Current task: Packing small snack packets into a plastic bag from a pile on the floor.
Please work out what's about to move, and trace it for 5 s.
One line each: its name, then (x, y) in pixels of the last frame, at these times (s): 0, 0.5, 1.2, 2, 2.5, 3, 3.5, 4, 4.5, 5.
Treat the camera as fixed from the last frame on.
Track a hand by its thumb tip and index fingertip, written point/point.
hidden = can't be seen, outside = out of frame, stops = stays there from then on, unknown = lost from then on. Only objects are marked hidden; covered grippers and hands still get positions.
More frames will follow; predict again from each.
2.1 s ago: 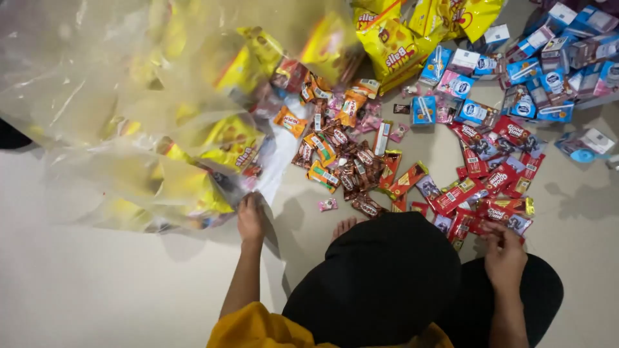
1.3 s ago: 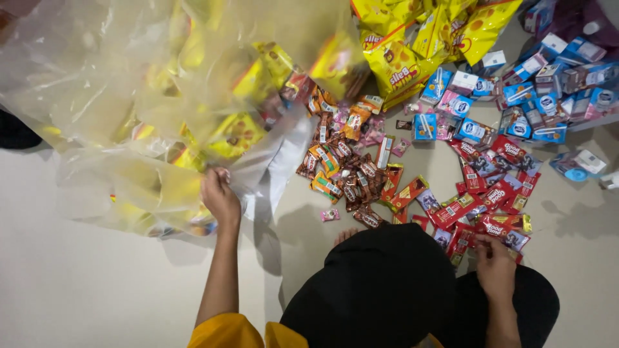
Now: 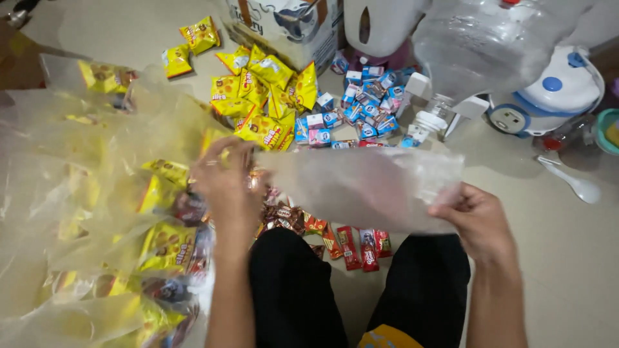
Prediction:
clear plastic bag: (363, 189) (404, 231) (370, 196) (279, 112) (293, 106) (319, 121) (345, 181) (323, 166) (331, 163) (326, 173)
blue and pink milk carton: (308, 162) (308, 162) (308, 162) (308, 162) (339, 160) (386, 157) (346, 168) (333, 170) (320, 173) (306, 175)
left hand: (268, 174)/(252, 144) (378, 182)/(394, 163) (352, 160)/(355, 156) (274, 145)/(276, 115) (282, 128)/(281, 95) (312, 145)/(309, 104) (332, 167)/(345, 143) (304, 159)/(311, 143) (301, 159)/(315, 145) (294, 175)/(311, 147)
right hand: (428, 211)/(441, 204) (369, 208)/(404, 205) (386, 194)/(392, 179) (329, 163)/(323, 145) (309, 161)/(314, 155) (390, 167)/(388, 146) (356, 185)/(348, 161) (342, 178)/(326, 153) (388, 145)/(390, 141) (368, 205)/(381, 193)

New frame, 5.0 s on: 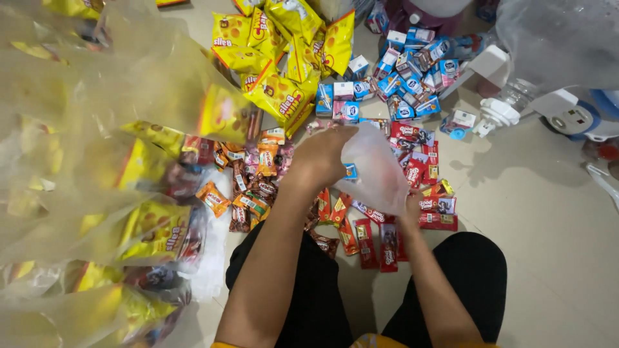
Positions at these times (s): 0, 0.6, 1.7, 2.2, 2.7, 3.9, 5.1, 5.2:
clear plastic bag: (372, 169) (376, 180) (380, 148) (391, 162) (380, 190) (384, 191) (391, 197) (391, 196)
blue and pink milk carton: (349, 171) (352, 177) (354, 170) (358, 177) (361, 185) (361, 180) (367, 180) (367, 180)
red cookie packet: hidden (381, 170) (352, 149) hidden hidden hidden hidden hidden
orange wafer bar: (435, 190) (435, 190) (435, 190) (435, 190) (427, 208) (439, 198) stops
left hand: (331, 166)/(354, 131) (341, 180)/(363, 137) (343, 167)/(354, 120) (348, 184)/(370, 142) (344, 207)/(361, 174) (360, 189)/(350, 181) (358, 182)/(351, 182) (357, 179)/(350, 181)
right hand: (393, 199)/(409, 187) (377, 177)/(386, 159) (428, 206)/(435, 191) (409, 211)/(431, 192) (420, 214)/(428, 203) (436, 196)/(445, 200) stops

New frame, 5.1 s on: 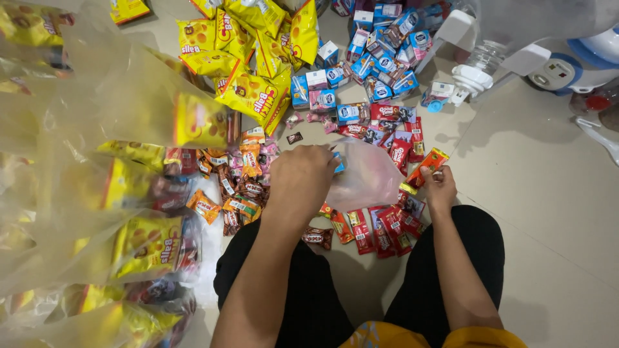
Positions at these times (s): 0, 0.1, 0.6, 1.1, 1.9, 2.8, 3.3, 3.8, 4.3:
clear plastic bag: (366, 176) (366, 176) (364, 168) (363, 172) (363, 161) (360, 164) (337, 144) (329, 155) (330, 158)
red cookie packet: hidden hidden hidden hidden hidden (324, 147) (309, 141) (301, 143) (303, 143)
orange wafer bar: (425, 170) (425, 170) (446, 149) (402, 141) (338, 154) (332, 157) (322, 149) (309, 155) (309, 157)
brown chocolate snack packet: (317, 236) (317, 236) (317, 236) (317, 236) (317, 236) (317, 236) (317, 236) (340, 224) (364, 150)
left hand: (331, 166)/(324, 167) (330, 163)/(323, 166) (318, 152)/(322, 162) (318, 157)/(334, 149) (315, 157)/(330, 149) (302, 160)/(321, 142) (293, 152)/(303, 122) (287, 157)/(296, 131) (286, 158)/(297, 132)
right hand: (422, 168)/(430, 171) (423, 167)/(431, 170) (447, 154)/(469, 148) (415, 146)/(423, 127) (393, 168)/(380, 140) (346, 218)/(338, 214) (329, 240)/(329, 233) (331, 239)/(337, 215) (369, 159)/(381, 133)

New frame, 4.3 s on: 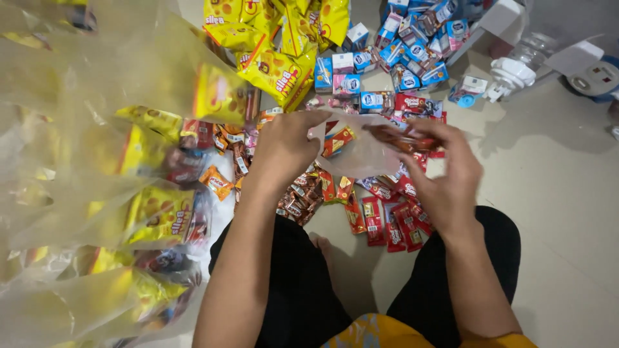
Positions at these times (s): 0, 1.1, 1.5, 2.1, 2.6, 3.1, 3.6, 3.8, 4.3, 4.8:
clear plastic bag: (358, 145) (348, 149) (354, 146) (358, 149) (358, 151) (364, 149) (359, 154) (357, 150) (352, 158) (352, 160)
brown chocolate snack packet: (402, 138) (319, 131) (324, 129) (333, 124) (360, 146) (389, 159) (377, 161) (352, 154) (338, 136) (343, 134)
small pink candy: hidden hidden (287, 130) (262, 154) (333, 146) (340, 144) (360, 169) hidden hidden hidden
left hand: (313, 141)/(326, 114) (290, 156)/(296, 139) (281, 143)/(288, 138) (271, 155)/(269, 144) (341, 145)/(352, 128) (342, 155)/(347, 143) (333, 150)/(329, 129) (243, 158)/(241, 144) (256, 212)/(254, 203) (276, 73)/(266, 71)
right hand: (400, 149)/(419, 122) (380, 140)/(385, 137) (387, 138)/(389, 140) (384, 146)/(383, 138) (387, 162)/(384, 138) (385, 170)/(384, 142) (390, 173)/(388, 142) (394, 172)/(391, 140) (389, 181)/(387, 147) (388, 176)/(393, 152)

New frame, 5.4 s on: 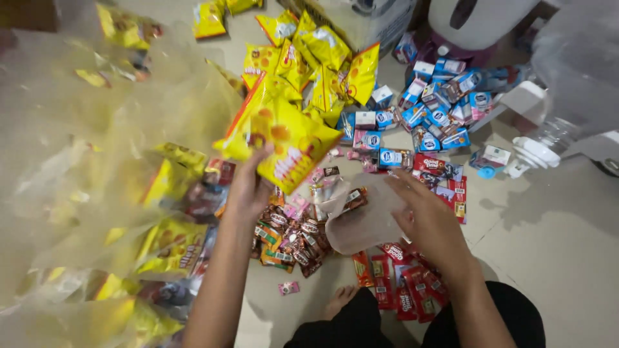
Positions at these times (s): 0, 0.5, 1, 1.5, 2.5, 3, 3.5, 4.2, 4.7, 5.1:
clear plastic bag: (366, 213) (355, 221) (368, 204) (372, 205) (153, 307) (176, 309) (169, 291) (158, 305) (163, 307) (163, 307)
yellow Chiki Balls packet: (279, 135) (358, 202) (372, 214) (356, 224) (154, 298) (180, 302) (169, 285) (146, 304) (158, 310) (158, 310)
stack of clear plastic bags: (219, 275) (219, 275) (219, 275) (219, 275) (219, 275) (219, 275) (219, 275) (219, 275) (219, 275) (225, 222)
left hand: (273, 144)/(272, 136) (357, 232)/(343, 190) (354, 241)/(347, 201) (316, 206)/(308, 212) (58, 346)/(67, 347) (212, 335)/(214, 309) (129, 328)/(130, 317) (198, 297)/(185, 281) (234, 259)/(223, 243) (225, 246)/(225, 245)
right hand: (399, 215)/(383, 178) (386, 227)/(387, 183) (400, 236)/(384, 187) (431, 200)/(429, 181) (454, 247)/(459, 242) (451, 250)/(458, 244) (444, 257)/(449, 246) (435, 260)/(442, 249) (436, 260)/(443, 249) (431, 257)/(438, 248)

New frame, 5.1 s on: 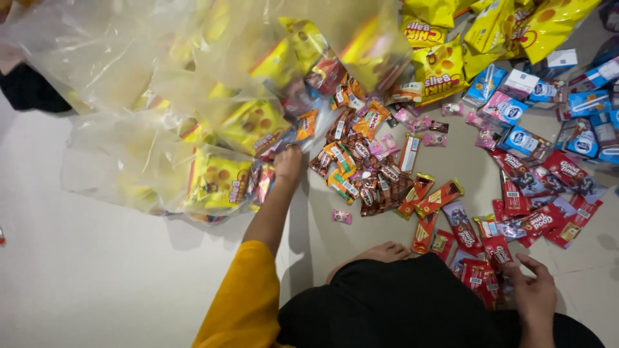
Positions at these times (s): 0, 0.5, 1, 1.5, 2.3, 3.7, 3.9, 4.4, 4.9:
stack of clear plastic bags: (309, 130) (336, 158) outside outside outside outside stops
clear plastic bag: hidden hidden hidden (480, 294) hidden (478, 241) (446, 214) (432, 198) (406, 188)
left hand: (292, 154)/(292, 153) (286, 132)/(291, 126) (448, 186)/(461, 180) (534, 224)/(545, 196) (404, 206)/(392, 182) (420, 225)/(416, 186) (408, 194)/(393, 178) (395, 197)/(384, 176) (422, 242)/(425, 197)
right hand: (509, 261)/(521, 256) (511, 266)/(522, 259) (529, 278)/(493, 229) (539, 250)/(512, 254) (617, 318)/outside (428, 233)/(425, 207) (478, 240)/(482, 233) (472, 259)/(476, 249) (392, 233)/(403, 231)

